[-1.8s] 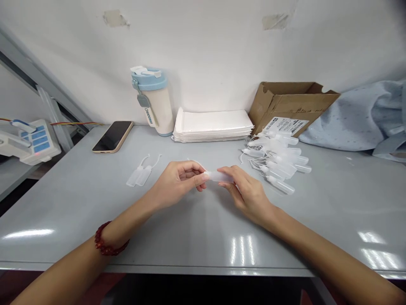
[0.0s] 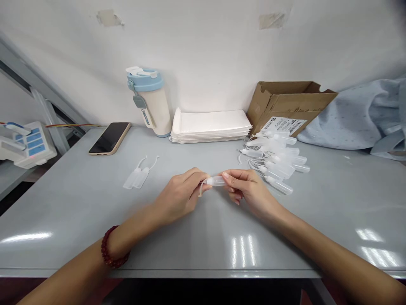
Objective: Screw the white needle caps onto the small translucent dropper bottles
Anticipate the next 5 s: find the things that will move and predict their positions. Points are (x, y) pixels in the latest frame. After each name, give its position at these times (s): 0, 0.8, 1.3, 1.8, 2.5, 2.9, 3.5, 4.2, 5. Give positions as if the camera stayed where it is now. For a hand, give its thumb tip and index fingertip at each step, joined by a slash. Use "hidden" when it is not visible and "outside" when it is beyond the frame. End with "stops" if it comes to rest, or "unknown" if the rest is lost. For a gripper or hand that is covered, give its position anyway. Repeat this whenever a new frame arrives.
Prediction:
translucent dropper bottle with white cap: (217, 181) (286, 126) (286, 127) hidden hidden hidden hidden hidden hidden
translucent dropper bottle: (141, 178) (141, 178) (141, 178) (141, 178) (141, 178) (141, 178) (147, 179) (230, 171) (221, 186)
white needle cap: hidden hidden hidden hidden hidden (166, 143) (162, 137) (211, 180) (212, 184)
left hand: (208, 185)/(210, 186) (200, 171)/(200, 162) (194, 164)/(193, 156) (171, 149)/(173, 144) (175, 144)/(172, 141) (167, 144)/(160, 148) (165, 137)/(160, 141) (217, 186)/(213, 181) (216, 186)/(215, 187)
right hand: (220, 173)/(226, 189) (286, 129)/(288, 124) (284, 129)/(284, 125) (292, 128)/(290, 123) (236, 167)/(231, 170) (181, 188)/(180, 179) (145, 190)/(152, 170) (230, 179)/(223, 167) (222, 190)/(211, 182)

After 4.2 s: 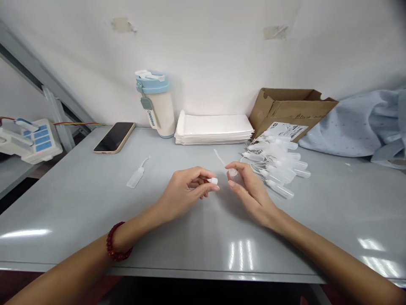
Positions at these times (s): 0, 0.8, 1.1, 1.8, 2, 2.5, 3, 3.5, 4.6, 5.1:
translucent dropper bottle: (233, 173) (224, 187) (228, 191) (227, 191) (226, 195) (229, 195) (230, 197) (229, 200) (250, 153) (291, 142)
white needle cap: (214, 181) (214, 185) (215, 188) (215, 188) (217, 193) (220, 196) (224, 199) (221, 199) (240, 151) hidden
left hand: (219, 187)/(215, 183) (218, 187)/(217, 189) (216, 192)/(219, 190) (220, 191)/(217, 191) (221, 196)/(220, 194) (224, 201)/(223, 196) (220, 204)/(223, 203) (225, 202)/(216, 220) (210, 179)/(212, 178) (209, 178)/(209, 175)
right hand: (233, 181)/(226, 169) (224, 192)/(213, 184) (223, 195)/(220, 182) (220, 199)/(219, 186) (222, 196)/(219, 192) (228, 187)/(225, 190) (226, 183)/(224, 191) (228, 196)/(223, 198) (255, 156)/(250, 151) (280, 143)/(285, 139)

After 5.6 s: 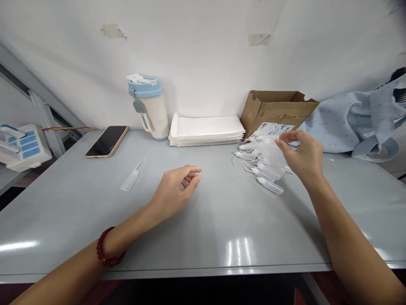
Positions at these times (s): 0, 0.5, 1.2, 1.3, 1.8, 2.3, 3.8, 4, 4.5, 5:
translucent dropper bottle: (129, 180) (129, 180) (129, 180) (129, 180) (130, 181) (167, 174) (211, 194) (210, 195) stops
white needle cap: hidden hidden hidden hidden (132, 136) (145, 140) (201, 189) (200, 193) (202, 193) (203, 195)
left hand: (200, 176)/(202, 173) (163, 149)/(165, 147) (173, 146)/(172, 143) (169, 148)/(168, 147) (139, 136)/(135, 136) (153, 141)/(154, 146) (202, 192)/(209, 188) (203, 194)/(209, 192) (205, 194)/(207, 196) (206, 192)/(203, 202)
right hand: (277, 141)/(280, 139) (281, 138)/(280, 136) (242, 157)/(240, 157) (221, 167)/(219, 168) (116, 193)/(137, 167) (171, 178)/(168, 180) (205, 196)/(210, 188) (204, 195)/(211, 188) (206, 198)/(210, 192) (207, 202)/(210, 195)

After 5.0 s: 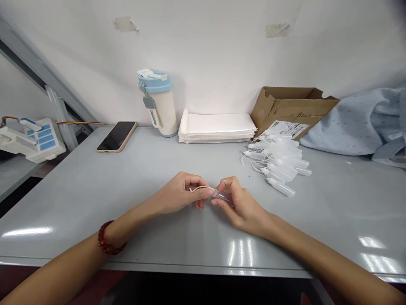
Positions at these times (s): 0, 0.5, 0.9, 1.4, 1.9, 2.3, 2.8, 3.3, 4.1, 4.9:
translucent dropper bottle: (221, 197) (221, 196) (225, 196) (220, 189) (221, 189) (220, 191) (216, 193) (217, 189) (221, 194) (234, 183)
white needle cap: (212, 193) (213, 194) (213, 194) (209, 187) (209, 186) (209, 189) (208, 190) (208, 188) (212, 191) (225, 180)
left hand: (215, 191)/(211, 200) (214, 197)/(219, 198) (216, 196)/(216, 201) (212, 186)/(206, 200) (211, 190)/(213, 194) (211, 193)/(212, 198) (211, 189)/(210, 198) (212, 185)/(203, 201) (212, 191)/(212, 195) (204, 176)/(207, 171)
right hand: (215, 201)/(219, 194) (215, 195)/(221, 189) (213, 200)/(220, 185) (219, 194)/(213, 193) (218, 190)/(215, 195) (218, 192)/(212, 196) (215, 191)/(215, 204) (218, 194)/(213, 188) (219, 184)/(219, 204) (229, 170)/(243, 191)

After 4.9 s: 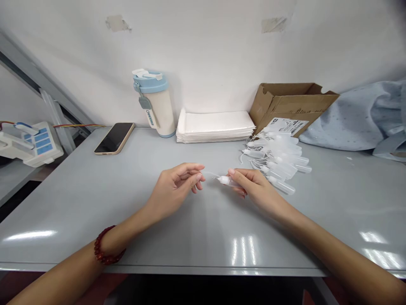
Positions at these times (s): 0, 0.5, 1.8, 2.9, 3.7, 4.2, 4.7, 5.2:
translucent dropper bottle: (233, 182) (232, 184) (229, 190) (226, 187) (225, 190) (226, 192) (227, 187) (224, 193)
white needle cap: (223, 180) (222, 181) (220, 188) (217, 185) (216, 189) (216, 190) (217, 186) (215, 191)
left hand: (202, 176)/(205, 171) (209, 184)/(210, 188) (205, 190)/(209, 194) (207, 188)/(208, 191) (207, 191)/(208, 200) (207, 192)/(209, 200) (205, 188)/(208, 189) (206, 193)/(208, 201)
right hand: (228, 169)/(242, 190) (227, 171)/(242, 192) (223, 182)/(237, 197) (221, 183)/(220, 190) (219, 188)/(219, 191) (218, 189)/(218, 193) (220, 185)/(219, 188) (217, 189)/(218, 194)

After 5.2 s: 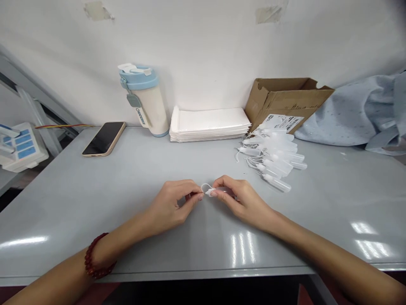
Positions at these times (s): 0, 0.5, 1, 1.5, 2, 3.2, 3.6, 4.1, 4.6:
translucent dropper bottle: (219, 194) (199, 163) (195, 163) (195, 161) stops
translucent dropper bottle with white cap: (277, 182) (278, 182) (278, 182) (269, 186) (235, 187) (223, 191) stops
white needle cap: (210, 192) (190, 166) (186, 166) (186, 164) (182, 162) stops
left hand: (201, 194)/(203, 202) (185, 172)/(184, 178) (179, 169)/(179, 176) (179, 168)/(176, 178) (182, 169)/(182, 171) (203, 184)/(204, 190) (204, 183)/(204, 190) (204, 189)/(205, 196) (203, 189)/(205, 197)
right hand: (212, 190)/(213, 195) (239, 169)/(244, 168) (278, 178)/(290, 190) (269, 185)/(277, 191) (231, 189)/(230, 184) (222, 197)/(217, 191) stops

